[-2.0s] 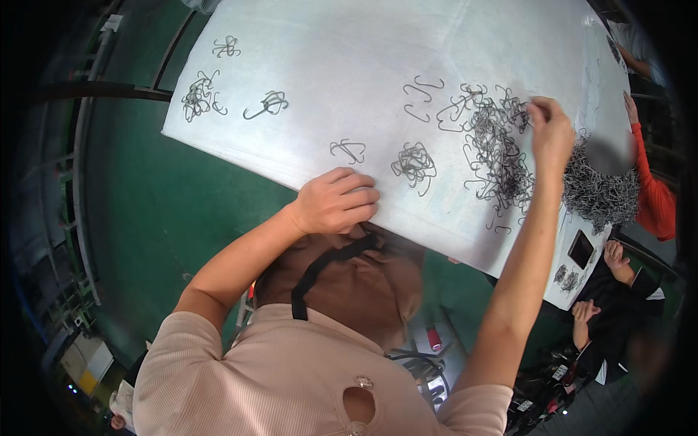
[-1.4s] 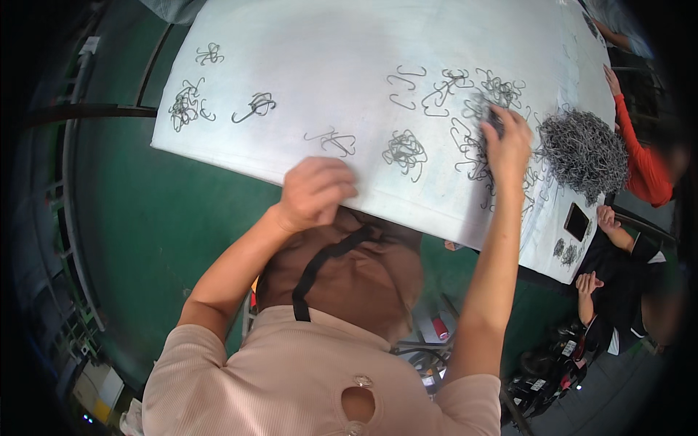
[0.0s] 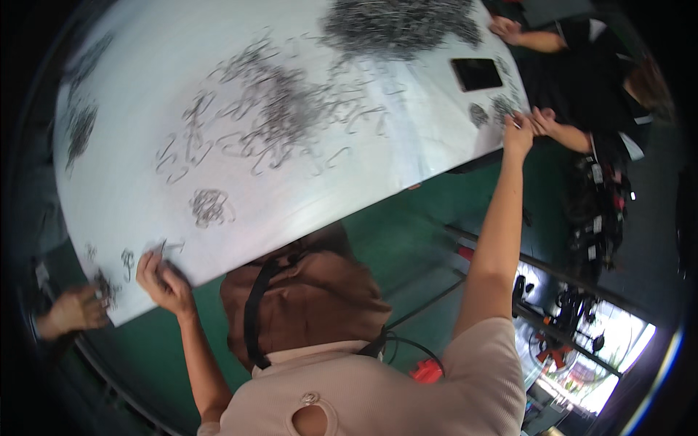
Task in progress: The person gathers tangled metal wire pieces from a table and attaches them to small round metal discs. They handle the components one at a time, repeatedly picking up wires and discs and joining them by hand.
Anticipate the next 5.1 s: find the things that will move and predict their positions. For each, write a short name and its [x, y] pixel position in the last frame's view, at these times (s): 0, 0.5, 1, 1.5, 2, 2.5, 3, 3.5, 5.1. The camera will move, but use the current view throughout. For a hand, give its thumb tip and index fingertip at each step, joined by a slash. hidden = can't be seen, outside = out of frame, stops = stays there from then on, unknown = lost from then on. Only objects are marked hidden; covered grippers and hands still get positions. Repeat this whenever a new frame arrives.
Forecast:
tangle of wire hooks: [278, 109] [278, 109] [278, 109] [289, 97] [339, 62] [328, 64] [318, 98] [339, 94] [319, 103]
left hand: [158, 268]/[157, 254] [167, 250]/[162, 244] [189, 244]/[179, 239] [172, 257]/[168, 250] [165, 262]/[162, 248] [188, 171]/[159, 152] [306, 93]/[307, 64] [353, 23]/[357, 30] [158, 162]/[164, 142]
right hand: [505, 114]/[514, 113] [333, 169]/[325, 160] [300, 184]/[291, 176] [295, 117]/[298, 91] [375, 31]/[370, 21] [255, 53]/[256, 36] [321, 94]/[319, 88] [392, 71]/[391, 61] [359, 80]/[353, 74]

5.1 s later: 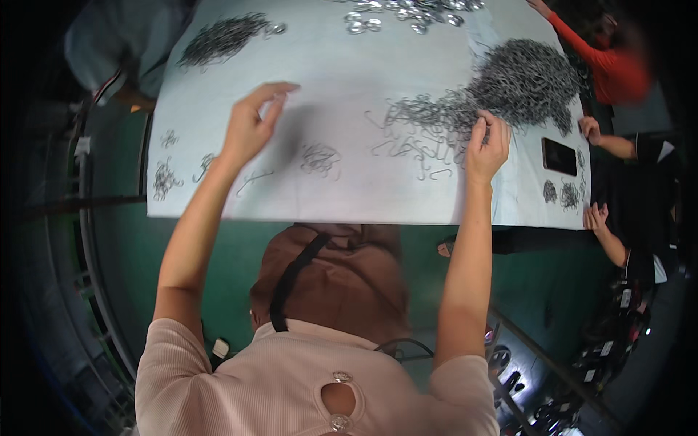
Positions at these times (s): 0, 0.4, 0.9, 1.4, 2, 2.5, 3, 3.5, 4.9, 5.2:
tangle of wire hooks: [434, 120] [451, 116] [441, 116] [441, 116] [441, 116] [441, 116] [441, 116] [441, 116] [441, 116] [453, 122]
heap of shiny metal discs: hidden hidden hidden [405, 2] [405, 2] outside [389, 20] [365, 43] [353, 51] [353, 51]
left hand: [290, 98]/[301, 85] [281, 179]/[287, 162] [270, 160]/[255, 135] [250, 140]/[247, 118] [366, 38]/[368, 21] [357, 32]/[347, 10] outside [343, 20]/[345, 16] [321, 178]/[339, 175] [329, 188]/[343, 186]
right hand: [470, 115]/[468, 108] [400, 123]/[401, 100] [296, 160]/[307, 127] [342, 125]/[347, 101] [440, 21]/[455, 17] outside outside [359, 20]/[360, 18] [484, 96]/[484, 88] [467, 97]/[467, 87]

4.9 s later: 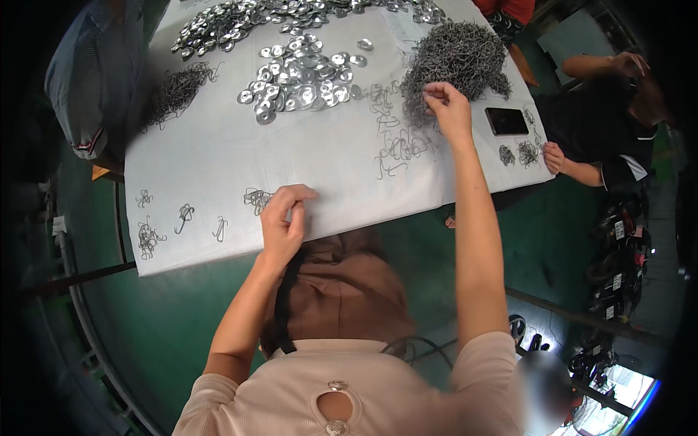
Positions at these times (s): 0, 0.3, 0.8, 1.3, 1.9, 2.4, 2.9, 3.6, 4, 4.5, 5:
tangle of wire hooks: [406, 129] [402, 129] [379, 150] stops
small wire hook: hidden hidden [369, 110] [369, 110] [367, 113] [230, 184] stops
wire hook: hidden hidden hidden hidden [365, 163] [367, 172] [368, 181] [365, 202] [362, 197] [339, 179] [359, 154]
round metal disc: hidden hidden hidden hidden hidden hidden hidden [310, 116] [319, 178] [332, 186] [354, 162]
left hand: [295, 206]/[310, 199] [304, 214]/[317, 209] [306, 219]/[319, 214] [383, 153]/[387, 146] [361, 169]/[363, 165] [339, 184]/[336, 180] [355, 181]/[361, 180] [300, 120]/[301, 113] [309, 182]/[312, 177] [324, 193]/[324, 187] [289, 143]/[282, 130]
right hand: [425, 96]/[424, 89] [411, 101]/[409, 92] [404, 135]/[398, 121] [421, 115]/[404, 105] [373, 111]/[381, 111] [256, 206]/[259, 196] [369, 182]/[367, 175] [376, 182]/[378, 176] [362, 193]/[369, 192] [343, 171]/[350, 159] [362, 154]/[363, 145]

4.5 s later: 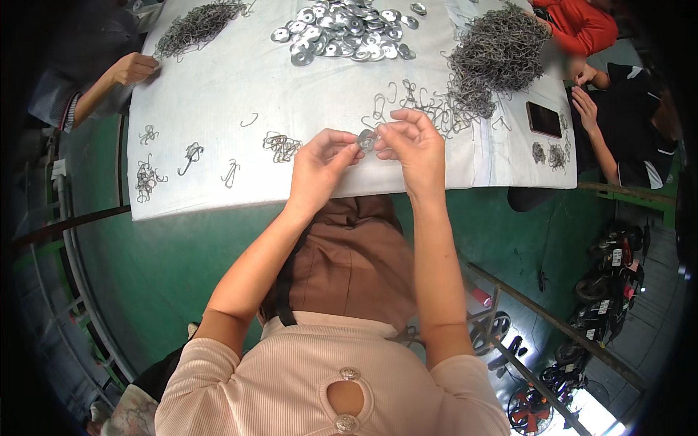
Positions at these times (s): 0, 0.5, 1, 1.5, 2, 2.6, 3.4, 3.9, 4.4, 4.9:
wire hook: [376, 133] [404, 111] [384, 111] [362, 105] hidden hidden hidden hidden hidden hidden
round metal disc: [366, 140] [396, 118] [376, 119] [355, 113] [334, 106] [343, 105] [357, 102] [367, 108] [343, 88] [363, 96]
round metal disc: [302, 58] [302, 58] [344, 90] [353, 103] [337, 94] [362, 99] [364, 91] hidden hidden hidden
wire hook: hidden hidden hidden hidden [388, 88] [372, 83] [370, 82] [368, 87] hidden hidden
round metal disc: hidden hidden hidden hidden hidden hidden [299, 53] [359, 73] [348, 69] [372, 80]
wire hook: hidden hidden hidden hidden hidden hidden hidden hidden [420, 96] [401, 75]
left hand: [356, 145]/[356, 140] [323, 86]/[317, 73] [335, 85]/[334, 84] [354, 98]/[353, 93] [331, 92]/[331, 86] [362, 104]/[359, 91] [306, 66]/[300, 63] [351, 83]/[344, 83] [339, 78]/[334, 79] [360, 92]/[356, 92]
right hand: [383, 125]/[390, 114] [407, 111]/[408, 103] [388, 115]/[388, 110] [367, 115]/[370, 108] [386, 89]/[396, 87] [376, 91]/[376, 94] [369, 91]/[374, 89] [370, 91]/[377, 90] [420, 96]/[427, 98] [399, 86]/[400, 88]

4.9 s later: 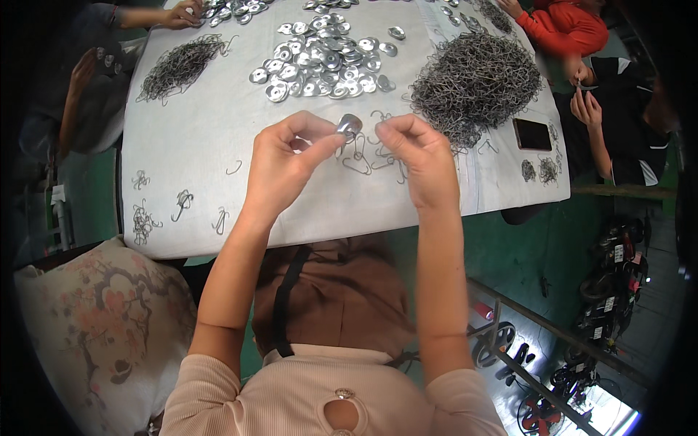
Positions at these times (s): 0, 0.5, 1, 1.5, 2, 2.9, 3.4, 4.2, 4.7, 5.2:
round metal disc: [340, 144] [362, 155] [365, 156] [359, 153] [344, 140] [328, 138] [377, 136] [360, 143] [278, 140] [345, 152]
round metal disc: hidden [373, 146] [375, 144] [363, 142] [343, 131] [339, 128] [389, 125] [364, 131] [285, 126] [352, 138]
round metal disc: [349, 125] [385, 136] [386, 134] [369, 131] [342, 120] [350, 115] [404, 114] [369, 118] [294, 106] [360, 127]
wire hook: [378, 117] [401, 118] [402, 121] [380, 115] [348, 102] hidden hidden hidden hidden hidden
round metal disc: hidden hidden [314, 86] [369, 95] [351, 80] [365, 90] [417, 96] [372, 98] [304, 87] [369, 112]
wire hook: hidden hidden hidden hidden [360, 150] [388, 66] [446, 81] [389, 86] [318, 69] hidden
round metal disc: hidden hidden hidden hidden hidden hidden hidden [396, 60] [330, 35] [392, 77]
left hand: [337, 140]/[334, 139] [352, 130]/[350, 121] [309, 100]/[309, 88] [357, 99]/[353, 104] [337, 89]/[335, 91] [350, 106]/[344, 101] [338, 98]/[334, 91] [381, 66]/[380, 59] [300, 50]/[303, 38] [371, 89]/[371, 81]
right hand: [377, 130]/[378, 130] [392, 131]/[395, 134] [393, 128]/[399, 128] [369, 127]/[377, 127] [357, 151]/[366, 148] [388, 76]/[382, 78] [445, 89]/[442, 86] [388, 96]/[400, 90] [370, 151]/[377, 149] [427, 73]/[419, 74]

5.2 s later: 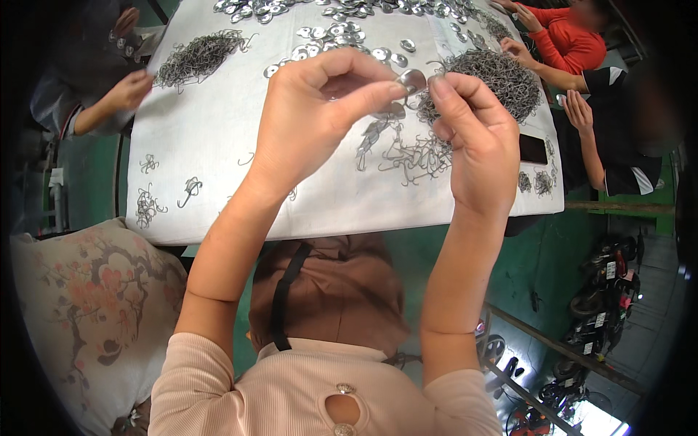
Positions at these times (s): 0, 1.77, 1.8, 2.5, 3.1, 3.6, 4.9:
round metal disc: [365, 144] [364, 146] [357, 145] [322, 140] [365, 153] [388, 125] [461, 289]
round metal disc: [373, 132] [365, 126] [359, 125] [326, 125] [369, 141] [405, 115] hidden
round metal disc: [381, 123] [366, 113] [362, 111] [331, 110] [375, 126] [425, 102] hidden
round metal disc: [389, 110] [370, 96] [366, 96] [335, 95] [384, 106] [440, 92] hidden
round metal disc: [411, 82] [384, 67] [379, 67] [388, 73] [396, 79] [467, 74] hidden
wire hook: [435, 69] [405, 45] [400, 43] [365, 43] [418, 68] hidden hidden
round metal disc: hidden [410, 28] [405, 27] [366, 21] [431, 38] [509, 51] hidden
wire hook: hidden hidden hidden [395, 98] [452, 24] [541, 48] [529, 247]
left hand: [393, 90]/[392, 84] [383, 19]/[386, 22] [378, 12]/[381, 18] [339, 29]/[343, 24] [414, 51]/[408, 39] [374, 55]/[366, 54] [554, 244]/[564, 222]
right hand: [442, 81]/[434, 81] [382, 133]/[392, 133] [373, 145]/[385, 146] [394, 105]/[394, 100] [460, 29]/[444, 26] [552, 53]/[545, 35] [529, 254]/[536, 249]

